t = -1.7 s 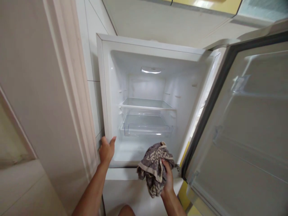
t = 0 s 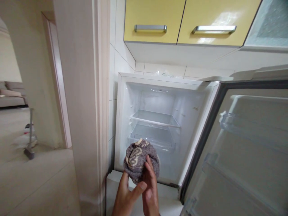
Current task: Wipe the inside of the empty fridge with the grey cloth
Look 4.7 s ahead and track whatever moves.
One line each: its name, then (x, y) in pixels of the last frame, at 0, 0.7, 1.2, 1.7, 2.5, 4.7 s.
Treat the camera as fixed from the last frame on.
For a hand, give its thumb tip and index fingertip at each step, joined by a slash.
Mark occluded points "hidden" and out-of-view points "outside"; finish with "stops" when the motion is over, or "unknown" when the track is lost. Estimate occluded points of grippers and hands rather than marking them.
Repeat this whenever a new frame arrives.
grey patterned cloth: (141, 159) (147, 148) (132, 138) (135, 126) (139, 121) (162, 137)
left hand: (144, 182)/(137, 166) (143, 150)/(141, 148) (131, 138)/(126, 136) (136, 125)/(139, 124) (143, 120)/(143, 120) (166, 135)/(166, 134)
right hand: (148, 193)/(145, 165) (160, 159)/(146, 159) (145, 159)/(140, 158) (154, 146)/(158, 144) (151, 144)/(154, 140) (150, 145)/(154, 139)

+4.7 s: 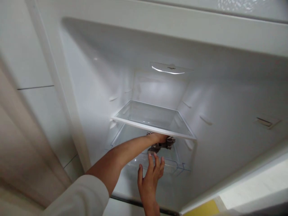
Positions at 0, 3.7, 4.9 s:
grey patterned cloth: (162, 143) (130, 162) (144, 186)
left hand: (168, 140)/(167, 138) (124, 159)/(119, 153) (156, 215)/(146, 193)
right hand: (143, 165)/(150, 155) (147, 176)/(152, 159) unknown

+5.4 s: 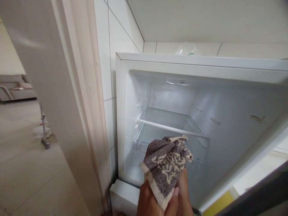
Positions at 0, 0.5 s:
grey patterned cloth: (166, 165) (158, 158)
left hand: (166, 188)/(159, 175) (146, 167)/(148, 171)

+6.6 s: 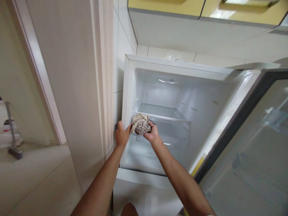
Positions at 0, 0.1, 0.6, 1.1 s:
grey patterned cloth: (141, 124) (144, 129) (173, 140) (167, 132)
left hand: (129, 125)/(122, 123) (129, 126)/(122, 124) (128, 144)/(124, 136) (170, 169)/(167, 146)
right hand: (147, 121)/(144, 120) (150, 125)/(146, 124) (176, 137)/(176, 133) (169, 141)/(171, 128)

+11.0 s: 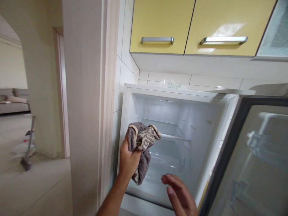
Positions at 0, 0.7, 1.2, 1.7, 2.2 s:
grey patterned cloth: (142, 146) (155, 145) (155, 138) (188, 116) (176, 110)
left hand: (141, 142)/(139, 136) (163, 176)/(161, 151) (139, 159)/(146, 157) (123, 124)/(123, 120) (130, 122)/(121, 113)
right hand: (169, 185)/(166, 174) (154, 155)/(174, 133) (165, 125)/(168, 122) (195, 110)/(206, 110) (183, 103)/(187, 102)

